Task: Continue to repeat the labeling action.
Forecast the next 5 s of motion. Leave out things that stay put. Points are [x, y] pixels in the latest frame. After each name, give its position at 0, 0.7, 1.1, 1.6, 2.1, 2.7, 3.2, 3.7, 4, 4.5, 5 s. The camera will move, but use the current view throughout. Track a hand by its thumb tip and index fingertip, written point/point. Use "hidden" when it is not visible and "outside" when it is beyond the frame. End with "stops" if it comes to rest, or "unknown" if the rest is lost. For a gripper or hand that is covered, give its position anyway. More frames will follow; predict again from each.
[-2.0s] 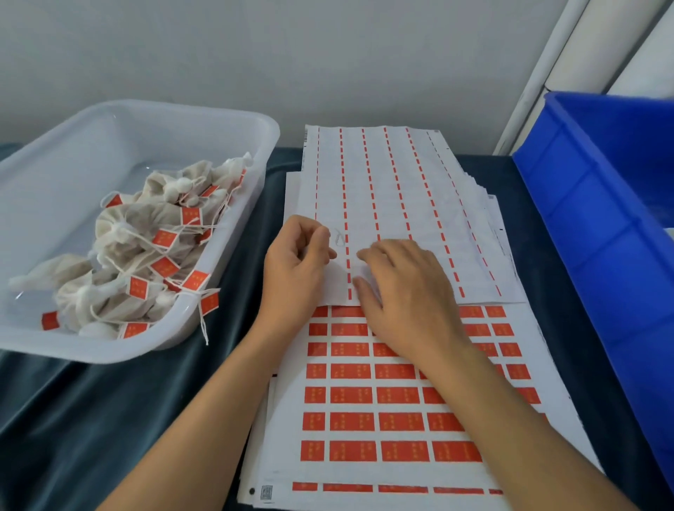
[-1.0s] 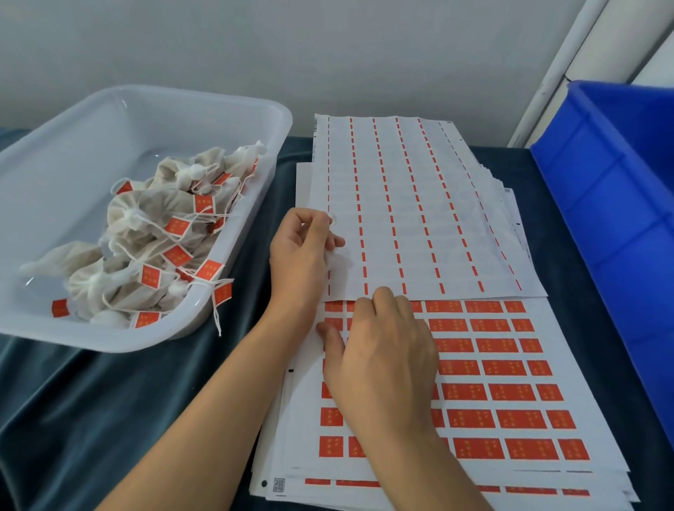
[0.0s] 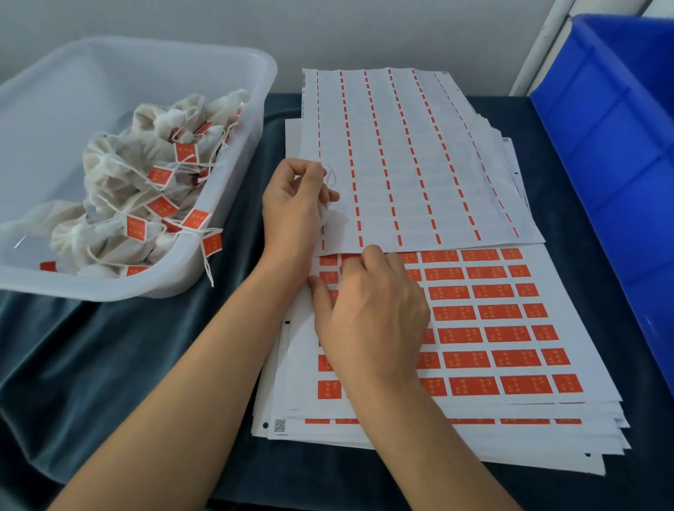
right hand: [313, 274]/[345, 272] [301, 278]/[342, 276] [304, 275]/[336, 268] [311, 273]/[331, 281] [304, 271]/[333, 278] [313, 260]/[330, 279] [294, 269]/[325, 272] [310, 266]/[328, 281] [314, 268]/[332, 287] [317, 268]/[334, 287] [306, 293]/[329, 275]

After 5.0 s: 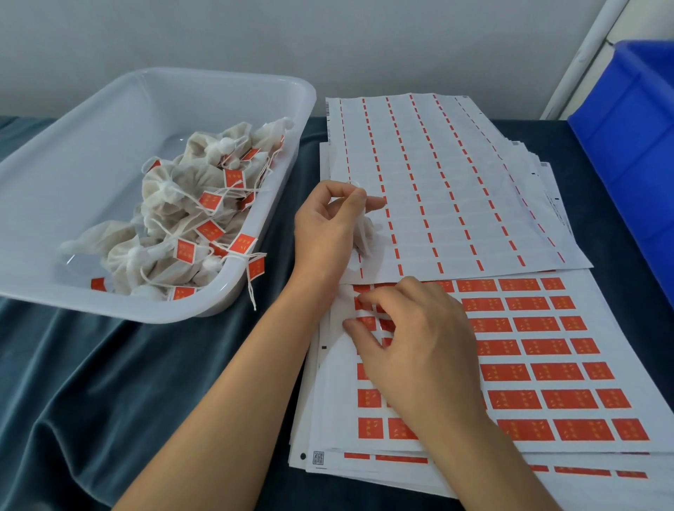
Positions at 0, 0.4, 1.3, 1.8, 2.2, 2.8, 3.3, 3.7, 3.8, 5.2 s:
small cloth tea bag with string: [363, 235] [365, 236] [371, 243] [375, 241] [378, 243] [376, 243] [363, 236] [354, 231] [352, 230] [372, 235]
sheet of red labels: [484, 353] [484, 353] [484, 353] [484, 358] [488, 359] [487, 359] [484, 358] [478, 335] [477, 334] [486, 335]
white backing sheet with red dashes: [439, 183] [439, 183] [439, 183] [439, 183] [439, 183] [439, 183] [446, 185] [447, 167] stops
left hand: [359, 197]/[362, 201] [361, 195]/[363, 201] [368, 201]/[367, 208] [370, 198]/[372, 205] [374, 197]/[373, 205] [374, 197]/[373, 206] [354, 194]/[356, 201] [344, 190]/[346, 196] [343, 190]/[345, 196] [368, 198]/[370, 206]
right hand: [344, 319]/[367, 300] [339, 338]/[385, 320] [336, 332]/[373, 336] [339, 324]/[363, 334] [353, 310]/[364, 333] [365, 307]/[374, 329] [347, 291]/[376, 276] [346, 285]/[384, 270] [340, 290]/[383, 283] [362, 295]/[417, 283]

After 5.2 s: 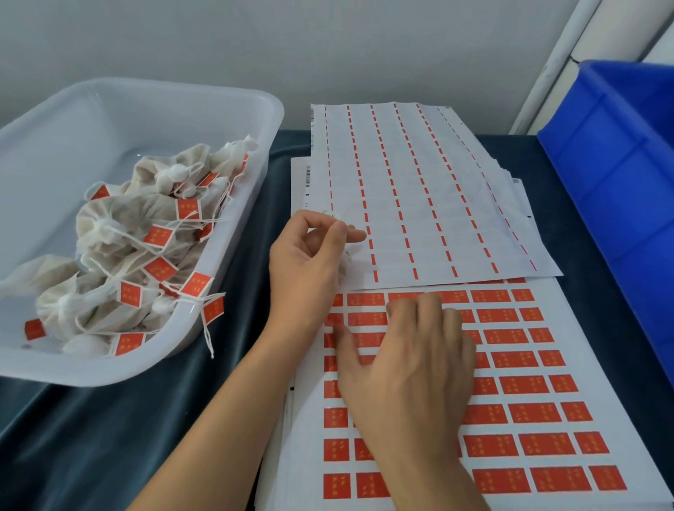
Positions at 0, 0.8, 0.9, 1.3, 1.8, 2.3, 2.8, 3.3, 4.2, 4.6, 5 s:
sheet of red labels: [463, 369] [463, 371] [465, 371] [466, 369] [468, 367] [477, 360] stops
right hand: [333, 329]/[392, 311] [341, 333]/[376, 321] [342, 334]/[377, 323] [346, 331]/[369, 320] [351, 326]/[366, 312] [332, 321]/[365, 303] [334, 345]/[364, 344] [327, 305]/[360, 308] [339, 324]/[352, 330] [340, 325]/[352, 334] [350, 327]/[352, 323]

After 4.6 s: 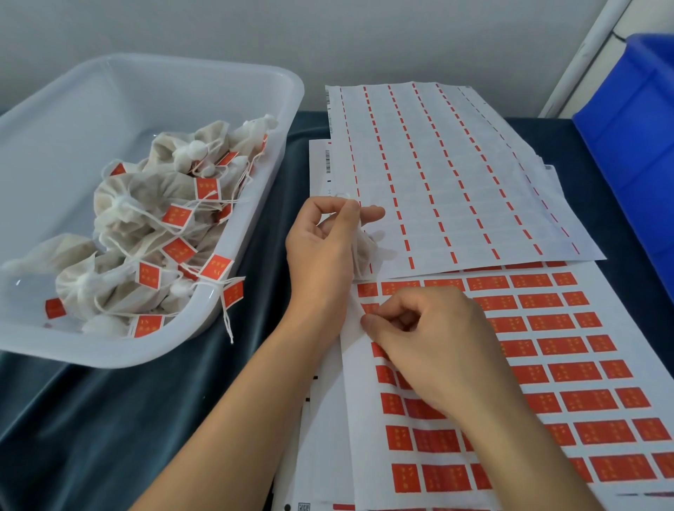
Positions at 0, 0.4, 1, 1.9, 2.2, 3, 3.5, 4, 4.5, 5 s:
small cloth tea bag with string: [363, 252] [363, 251] [396, 257] stops
left hand: [351, 202]/[355, 211] [351, 202]/[355, 211] [349, 239]/[339, 204] [363, 290]/[360, 283] [361, 295]/[362, 284] [364, 308]/[363, 293] [369, 301]/[360, 300] [376, 304]/[365, 308] [379, 304]/[366, 306] [377, 305]/[370, 304]
right hand: [360, 312]/[373, 323] [370, 316]/[372, 312] [336, 342]/[354, 300] [372, 297]/[375, 276] [372, 302]/[381, 285] [374, 310]/[389, 286] [371, 315]/[385, 293] [372, 314]/[389, 291] [388, 316]/[394, 296] [392, 320]/[395, 301]

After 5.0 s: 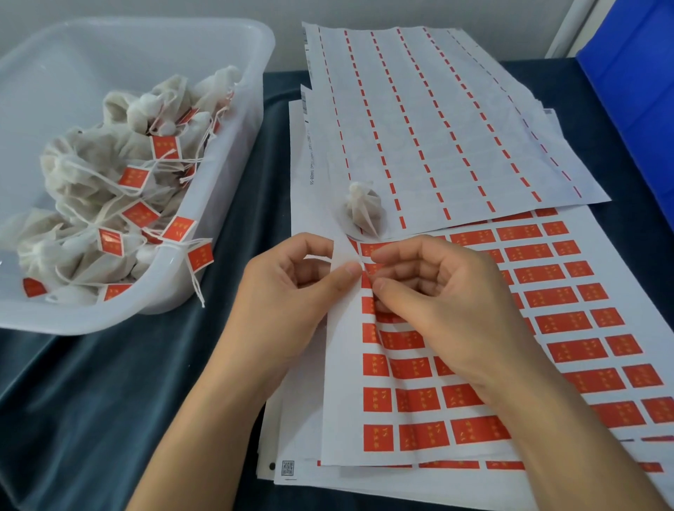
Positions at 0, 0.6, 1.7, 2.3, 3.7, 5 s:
small cloth tea bag with string: [363, 209] [363, 209] [363, 209] [363, 209] [374, 204] [385, 219]
sheet of red labels: [498, 311] [500, 311] [503, 318] [462, 314] [453, 308] [453, 308]
small red sticker label: hidden hidden [372, 288] [428, 227] [427, 165] [409, 176]
left hand: [356, 266]/[351, 266] [358, 271]/[355, 276] [348, 273]/[343, 258] [319, 263]/[307, 224] [365, 157]/[377, 175] [387, 158]/[400, 188]
right hand: [374, 280]/[376, 260] [358, 281]/[370, 260] [373, 278]/[379, 262] [445, 208]/[436, 198] [433, 166]/[431, 151] [413, 167]/[401, 169]

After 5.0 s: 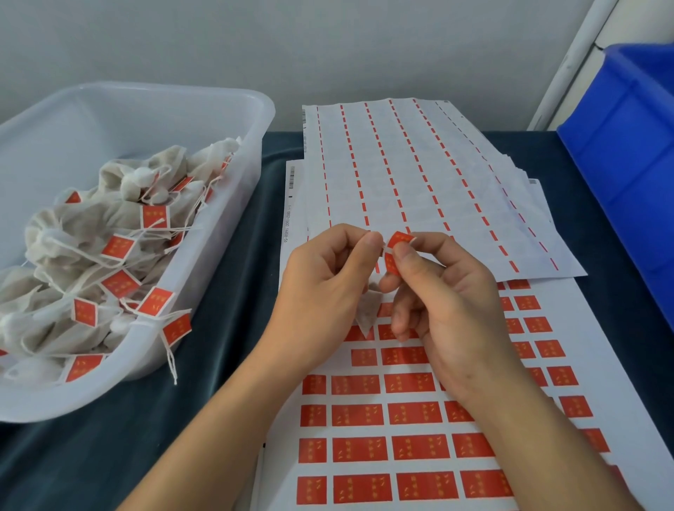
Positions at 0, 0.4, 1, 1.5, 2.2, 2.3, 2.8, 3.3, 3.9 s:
small red sticker label: [396, 252] [398, 249] [381, 248] [378, 250] [381, 248] [385, 249] [399, 253] [394, 249] [399, 265]
left hand: [375, 232]/[388, 261] [375, 235]/[389, 260] [368, 240]/[377, 258] [366, 240]/[377, 261] [375, 239]/[381, 259] [377, 241]/[383, 258] [378, 253]/[373, 245] [395, 257]/[397, 237] [397, 259]/[394, 253]
right hand: [400, 245]/[389, 244] [399, 245]/[391, 243] [417, 242]/[403, 217] [385, 262]/[381, 256] [398, 256]/[393, 252] [398, 255]/[393, 244] [407, 250]/[399, 253] [410, 249]/[401, 254] [426, 237]/[414, 238]

